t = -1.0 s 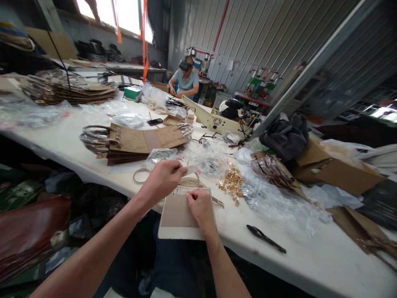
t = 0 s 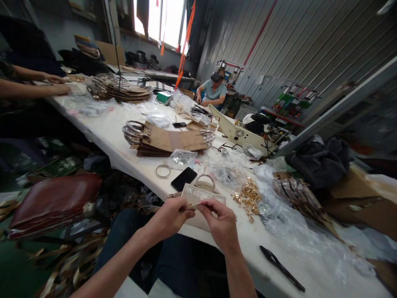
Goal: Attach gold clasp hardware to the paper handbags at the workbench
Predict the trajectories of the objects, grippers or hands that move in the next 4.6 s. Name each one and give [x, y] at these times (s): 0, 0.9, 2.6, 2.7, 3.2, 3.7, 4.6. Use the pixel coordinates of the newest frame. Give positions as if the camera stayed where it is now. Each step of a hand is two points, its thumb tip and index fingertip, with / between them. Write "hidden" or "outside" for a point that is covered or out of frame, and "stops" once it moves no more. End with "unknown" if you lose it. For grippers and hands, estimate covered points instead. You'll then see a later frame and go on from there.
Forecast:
tan handbag panel with gold clasp: [202, 204] [200, 212] stops
beige tape strip: [195, 206] [190, 197] [195, 204] [198, 206] [208, 222] [225, 217] [222, 209]
left hand: [193, 213]/[185, 218] [191, 200]/[193, 210] [198, 216]/[198, 227] [192, 219]/[194, 228] [208, 230]/[208, 224] [224, 222]/[223, 238] [223, 213]/[227, 215]
right hand: [200, 205]/[199, 206] [193, 188]/[191, 191] [195, 188]/[193, 189] [205, 187]/[199, 188] [216, 218]/[214, 220] [231, 211]/[229, 214] [223, 197]/[221, 202]

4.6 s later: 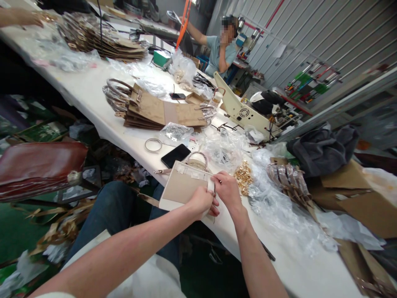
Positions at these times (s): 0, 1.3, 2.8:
beige tape strip: [211, 188] [211, 191] [115, 165]
left hand: [212, 192]/[216, 194] [215, 199]/[214, 199] [122, 166]/[114, 158]

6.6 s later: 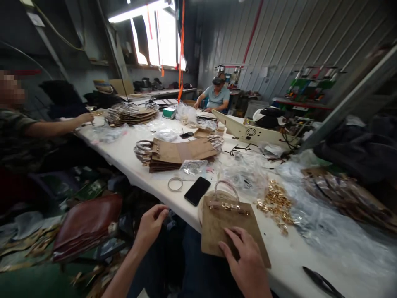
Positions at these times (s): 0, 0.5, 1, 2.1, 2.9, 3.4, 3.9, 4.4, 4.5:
small thin tape roll: [176, 184] [172, 187] [180, 206] [181, 217] [168, 190] [173, 189] stops
left hand: [168, 210]/[169, 209] [173, 193]/[174, 197] [179, 215]/[180, 219] [181, 214]/[182, 218] [172, 195]/[177, 183] [212, 225]/[220, 229] [226, 223]/[227, 206] [226, 225]/[231, 207] [227, 225]/[231, 207]
right hand: [223, 242]/[226, 230] [217, 233]/[214, 227] [189, 212]/[184, 201] [189, 217]/[186, 221] [240, 222]/[235, 211] [238, 216]/[238, 207] [233, 218]/[228, 207] stops

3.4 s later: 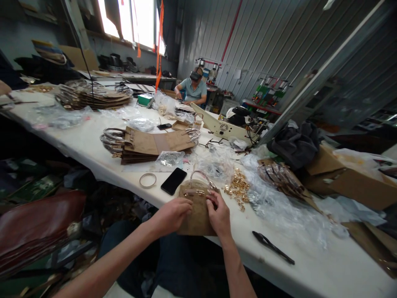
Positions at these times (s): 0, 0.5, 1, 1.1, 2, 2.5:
left hand: [187, 210]/[193, 213] [199, 208]/[201, 193] [200, 210]/[204, 194] [200, 210]/[204, 194] [202, 208]/[205, 196] [197, 202]/[203, 192]
right hand: [209, 201]/[210, 193] [205, 203]/[202, 194] [206, 202]/[202, 192] [205, 202]/[202, 193] [207, 196]/[206, 186] [204, 192]/[200, 190]

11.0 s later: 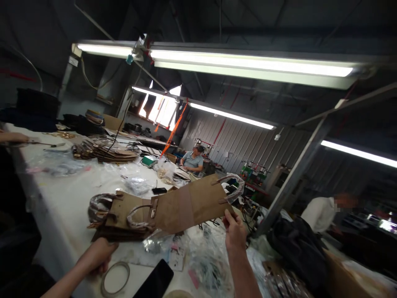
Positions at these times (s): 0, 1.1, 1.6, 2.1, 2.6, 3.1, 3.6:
long tan handbag body with two handles: [185, 206] outside outside outside outside outside outside
left hand: [123, 242]/[109, 261] outside outside outside outside outside outside

